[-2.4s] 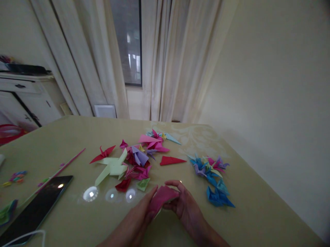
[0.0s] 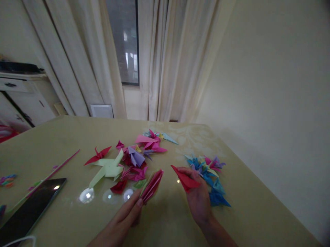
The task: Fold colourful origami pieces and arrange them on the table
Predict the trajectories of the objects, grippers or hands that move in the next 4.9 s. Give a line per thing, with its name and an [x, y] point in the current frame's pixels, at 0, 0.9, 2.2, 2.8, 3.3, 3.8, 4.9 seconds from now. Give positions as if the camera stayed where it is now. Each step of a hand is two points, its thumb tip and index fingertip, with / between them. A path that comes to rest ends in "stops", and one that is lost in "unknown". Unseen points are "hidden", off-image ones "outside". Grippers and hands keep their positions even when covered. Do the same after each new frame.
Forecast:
stack of pink and green paper planes: [152, 187] [151, 191] [156, 209] [153, 241] stops
red paper plane: [186, 180] [166, 189] [161, 198] [156, 246] stops
small green origami flower: [140, 184] [140, 184] [140, 184] [138, 184] [186, 215] [228, 193] hidden
dark red origami flower: [119, 187] [119, 187] [119, 187] [119, 187] [119, 187] [128, 192] hidden
left hand: [137, 200]/[142, 191] [146, 207]/[150, 194] [148, 210]/[157, 200] [132, 186]/[136, 186] [157, 212]/[160, 207] [123, 192]/[128, 194] [136, 174]/[141, 172]
right hand: [192, 172]/[182, 171] [176, 187]/[172, 187] [164, 198]/[163, 186] [158, 219]/[156, 188] [196, 219]/[192, 217] [237, 198]/[234, 194] [199, 178]/[197, 177]

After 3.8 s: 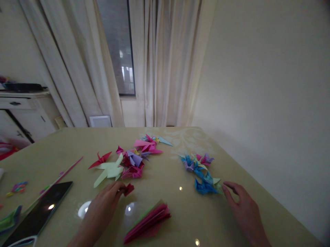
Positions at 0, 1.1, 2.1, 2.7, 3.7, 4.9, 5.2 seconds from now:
stack of pink and green paper planes: [148, 222] [148, 222] [148, 222] [148, 222] [148, 222] [152, 199] [146, 198]
dark red origami flower: [128, 189] hidden [200, 177] stops
magenta paper crane: [137, 172] [140, 173] [204, 151] [214, 158] stops
pink paper crane: [127, 174] hidden [128, 176] [137, 177] [202, 161] [211, 167] [211, 167]
purple paper plane: [134, 159] [134, 159] [134, 159] [134, 159] [133, 161] [160, 188] [154, 196]
left hand: [123, 190]/[128, 192] [135, 175]/[139, 173] [128, 174]/[125, 170] [136, 177]/[137, 176] [132, 171]/[137, 167] [152, 197]/[154, 200] [141, 200]/[149, 185]
right hand: [223, 186]/[223, 184] [188, 170]/[187, 169] [204, 155]/[205, 154] [215, 154]/[215, 153] [194, 157]/[194, 155] [169, 181]/[170, 182] [163, 192]/[161, 191]

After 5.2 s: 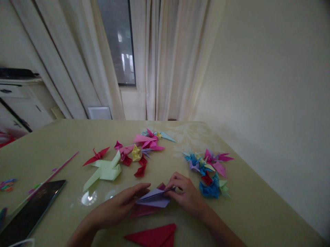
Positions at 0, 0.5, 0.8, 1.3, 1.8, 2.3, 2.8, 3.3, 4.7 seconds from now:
stack of pink and green paper planes: [146, 209] [159, 208] stops
purple paper plane: [155, 198] [151, 194] [155, 176] [162, 199] [160, 192] stops
red origami flower: [140, 172] [140, 171] [159, 182] [188, 175] hidden hidden hidden hidden hidden
red origami flower: [143, 162] [143, 162] [143, 162] [143, 162] [146, 160] [182, 172] hidden hidden hidden
pale yellow origami flower: [136, 153] [136, 153] [136, 153] [136, 153] [136, 153] [136, 153] [164, 161] [194, 169] [225, 194]
left hand: [140, 201]/[149, 185] [134, 174]/[139, 172] [148, 191]/[154, 186] [157, 196]/[159, 201] [144, 163]/[145, 165] [155, 163]/[160, 158] [156, 168]/[158, 171] [127, 161]/[130, 160] [173, 195]/[175, 189]
right hand: [164, 193]/[163, 192] [162, 194]/[159, 184] [160, 193]/[159, 177] [192, 173]/[191, 176] [179, 172]/[180, 175] [185, 170]/[183, 172] [178, 174]/[179, 166] [198, 164]/[201, 172] [215, 161]/[214, 173]

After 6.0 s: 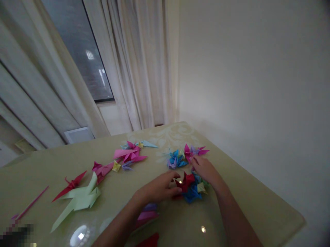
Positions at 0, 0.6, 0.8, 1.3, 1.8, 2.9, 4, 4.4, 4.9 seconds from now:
red origami flower: [178, 192] [170, 194] stops
lavender paper crane: [127, 166] [131, 166] [158, 171] [191, 149] [187, 165] hidden [190, 164] stops
magenta paper pinwheel: [136, 157] [136, 157] [136, 157] [136, 157] [136, 157] [136, 158] [141, 163] [148, 168] [135, 180]
left hand: [179, 190]/[180, 180] [129, 167]/[132, 165] [154, 172]/[155, 171] [130, 166]/[136, 152] [133, 169]/[136, 160] [140, 160]/[142, 156] [141, 156]/[148, 156] [146, 161]/[151, 159] [117, 169]/[119, 169]
right hand: [191, 157]/[191, 164] [165, 169]/[165, 172] [158, 176]/[158, 165] [185, 152]/[191, 144] [177, 159]/[176, 154] [179, 159]/[181, 166] [163, 171]/[159, 166] [161, 172]/[165, 164] [154, 183]/[155, 169]

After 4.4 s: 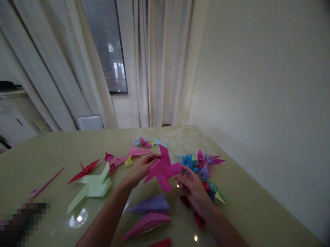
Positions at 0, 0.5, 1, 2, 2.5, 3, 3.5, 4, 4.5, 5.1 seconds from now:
purple paper plane: [152, 204] [152, 204] [152, 204] [152, 204] [152, 204] [152, 204] [152, 204] [154, 205] [158, 215] [158, 218]
magenta paper pinwheel: [163, 169] [148, 177] stops
small yellow origami flower: [128, 162] [128, 160] [180, 173] [205, 181] [215, 185] stops
light pink paper plane: [139, 152] [139, 152] [139, 152] [137, 143] [137, 130] [149, 146] [149, 211] [162, 167] [168, 161] [166, 183]
left hand: [160, 160]/[163, 159] [127, 162]/[129, 162] [177, 178]/[178, 179] [135, 150]/[137, 145] [134, 141]/[135, 135] [142, 156]/[144, 152] [132, 232]/[146, 225] [142, 240]/[145, 198] [137, 231]/[145, 224] [141, 227]/[151, 217]
right hand: [176, 175]/[178, 167] [166, 185]/[167, 170] [178, 174]/[177, 169] [191, 190]/[184, 189] unknown

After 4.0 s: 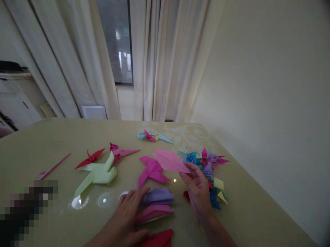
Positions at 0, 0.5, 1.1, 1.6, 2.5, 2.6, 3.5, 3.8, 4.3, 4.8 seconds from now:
purple paper plane: [157, 197] [161, 207] [161, 210] [156, 210] hidden hidden [153, 215] stops
light pink paper plane: [170, 162] [176, 157] [174, 177] [155, 202] [153, 203] [153, 204] [153, 202] stops
pale green paper pinwheel: [98, 174] [98, 174] [98, 174] [98, 174] [98, 174] [98, 174] [116, 164] [137, 182] [162, 183] [153, 168]
small pale green origami flower: hidden hidden hidden hidden hidden hidden [102, 171] [118, 180] [119, 175] [129, 173]
left hand: [144, 228]/[149, 190] [139, 219]/[147, 214] [144, 216]/[154, 208] [149, 211]/[155, 213] [147, 212]/[148, 212] [148, 215]/[147, 215] [112, 170]/[107, 163] [122, 188]/[121, 175] [120, 184]/[124, 173] [131, 180]/[133, 174]
right hand: [182, 172]/[185, 164] [188, 169]/[191, 161] [179, 175]/[180, 172] [160, 202]/[154, 203] [154, 207]/[152, 206] [155, 207]/[152, 206] [162, 195]/[158, 186] [158, 207]/[162, 178] [169, 185]/[170, 189] [158, 162]/[158, 152]

